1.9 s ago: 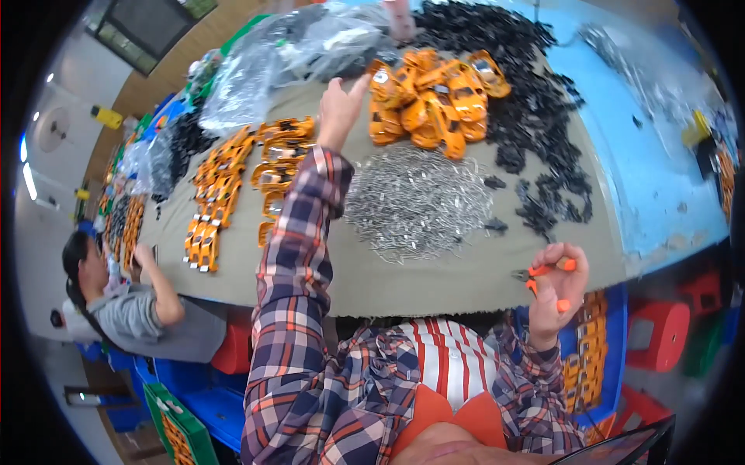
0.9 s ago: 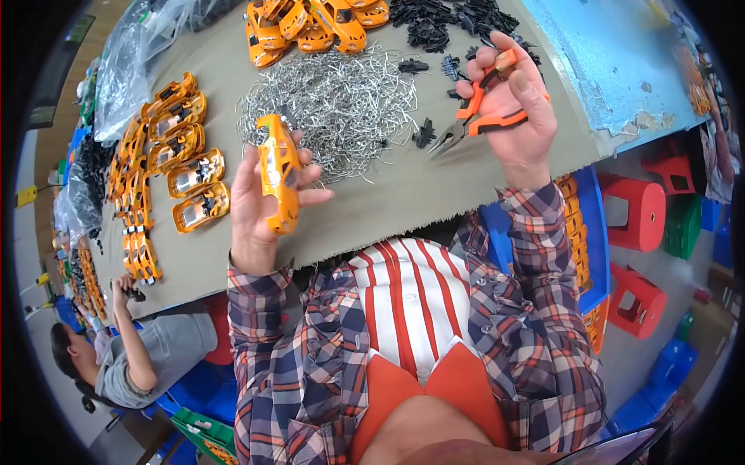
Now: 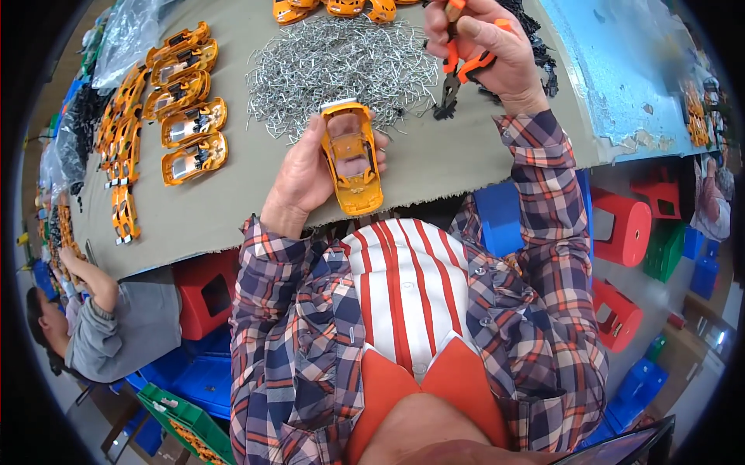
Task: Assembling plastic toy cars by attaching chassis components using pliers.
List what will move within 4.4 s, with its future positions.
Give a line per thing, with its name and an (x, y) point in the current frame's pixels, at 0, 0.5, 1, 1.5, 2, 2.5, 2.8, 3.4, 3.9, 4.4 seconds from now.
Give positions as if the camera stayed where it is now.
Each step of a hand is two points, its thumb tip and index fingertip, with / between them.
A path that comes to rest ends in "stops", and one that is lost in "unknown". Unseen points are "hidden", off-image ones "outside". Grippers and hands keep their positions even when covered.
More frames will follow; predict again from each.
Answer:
orange-handled pliers: (455, 72) (452, 116) (398, 135) (380, 138) (380, 125) (371, 186) (469, 143) (504, 126) (514, 126) (519, 118)
orange toy car shell: (352, 158) (366, 149) (365, 151) (365, 147) (362, 154) (364, 154) (245, 140) (169, 126) stops
small black plastic part: (443, 110) (382, 133) (363, 147) (363, 159) (360, 166) (365, 164) (271, 131) hidden hidden hidden
left hand: (312, 110)/(372, 115) (329, 90)/(387, 102) (333, 94)/(385, 105) (329, 93)/(374, 95) (324, 100)/(374, 98) (329, 102)/(376, 108) (196, 125)/(226, 102) (156, 90)/(141, 81) outside outside
right hand: (464, 24)/outside (564, 106)/(558, 44) (461, 111)/(454, 47) (421, 117)/(412, 57) (395, 53)/(390, 21) (413, 209)/(437, 115) (533, 167)/(552, 88) (531, 119)/(544, 78) (545, 128)/(555, 91) (558, 122)/(560, 87)

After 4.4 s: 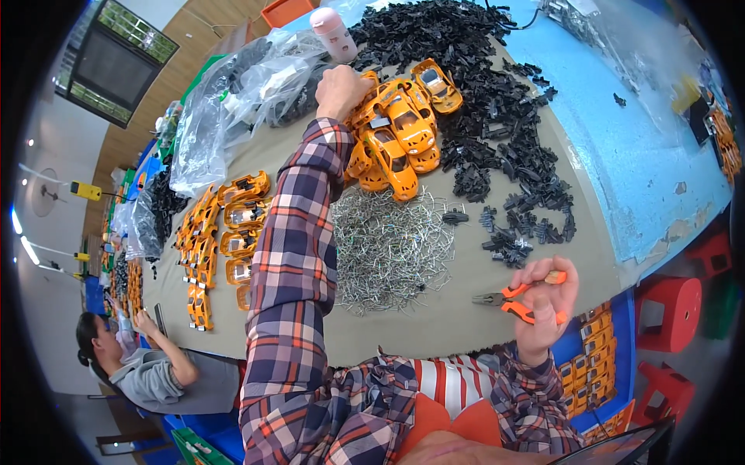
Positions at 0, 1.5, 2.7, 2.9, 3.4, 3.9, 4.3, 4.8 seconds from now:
orange-handled pliers: (509, 300) (556, 240) (516, 306) (518, 302) (514, 303) (508, 286) (390, 312) (377, 326)
two tangled orange car shells: (367, 88) (363, 93) (358, 77) (330, 98) (290, 148) (281, 205) (330, 261) (340, 293)
small black plastic part: hidden hidden (480, 322) (480, 318) (473, 316) (465, 311) (398, 354) (374, 362)
left hand: (369, 83)/(350, 83) (338, 73)/(339, 78) (363, 98)/(347, 74) (336, 96)/(323, 83) (277, 139)/(271, 132) (251, 213)/(263, 199) (291, 258)/(309, 233) (304, 290)/(326, 262)
right hand: (543, 301)/(557, 253) (600, 214)/(603, 187) (555, 287)/(562, 253) (557, 281)/(564, 248) (554, 281)/(565, 248) (538, 247)/(538, 217) (362, 257)/(360, 236) (356, 283)/(351, 252)

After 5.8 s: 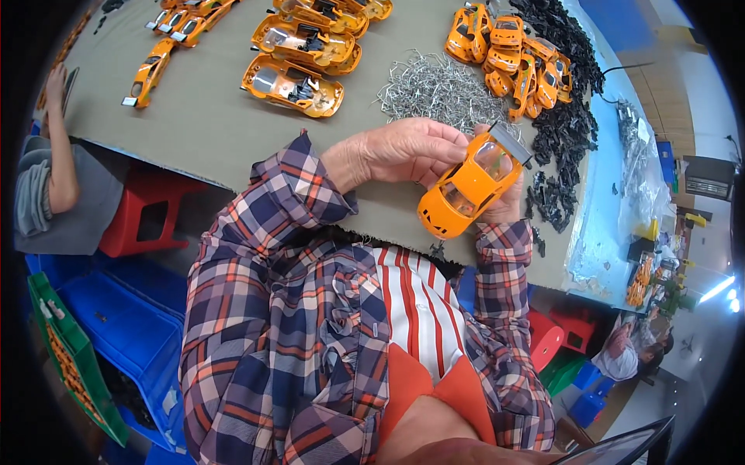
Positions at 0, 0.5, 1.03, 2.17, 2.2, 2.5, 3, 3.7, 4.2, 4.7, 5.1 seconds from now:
orange-handled pliers: hidden hidden hidden (445, 206) (443, 206) (440, 205) (473, 226) (465, 215) (452, 208) (454, 205) (430, 234)
two tangled orange car shells: (473, 181) (486, 189) (484, 189) (450, 139) (448, 139) (449, 135) (446, 168) (453, 161) (448, 153) (452, 156) (477, 186)
small black plastic part: (436, 249) hidden hidden (396, 253) (394, 252) (389, 252) hidden hidden hidden hidden hidden
left hand: (461, 157)/(474, 160) (461, 160)/(477, 165) (459, 170)/(479, 162) (430, 102)/(440, 108) (429, 102)/(438, 107) (429, 109)/(445, 114) (417, 136)/(441, 134) (430, 139)/(454, 134) (430, 127)/(453, 123) (429, 126)/(455, 118) (465, 173)/(485, 151)
right hand: (510, 148)/(480, 130) (509, 160)/(474, 134) (507, 153)/(470, 131) (500, 149)/(484, 134) (499, 149)/(482, 135) (498, 143)/(479, 131) (494, 177)/(494, 145) (492, 164)/(491, 137) (478, 161)/(483, 135) (484, 157)/(485, 135) (497, 166)/(486, 143)

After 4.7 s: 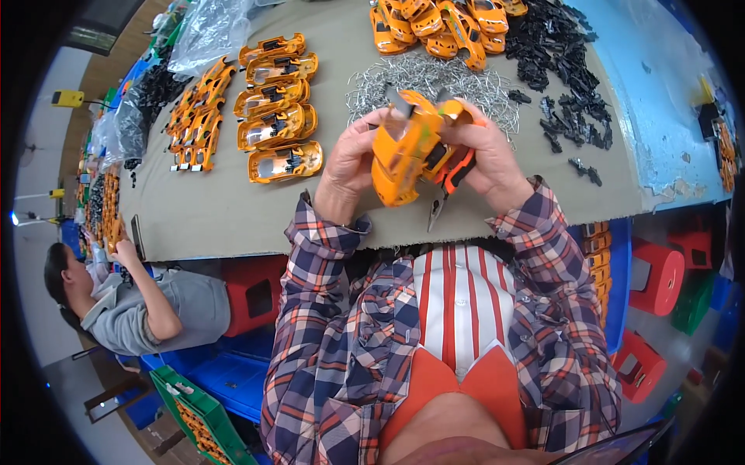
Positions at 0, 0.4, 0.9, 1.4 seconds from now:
orange-handled pliers: (446, 186) (452, 221) (468, 228) (459, 197)
two tangled orange car shells: (416, 145) (457, 157) (461, 147) (440, 141)
left hand: (374, 136)/(400, 111) (409, 159)/(429, 124) (421, 160)/(426, 126) (402, 161)/(394, 129)
right hand: (444, 126)/(437, 106) (477, 124)/(458, 108) (482, 123)/(453, 119) (476, 125)/(461, 112)

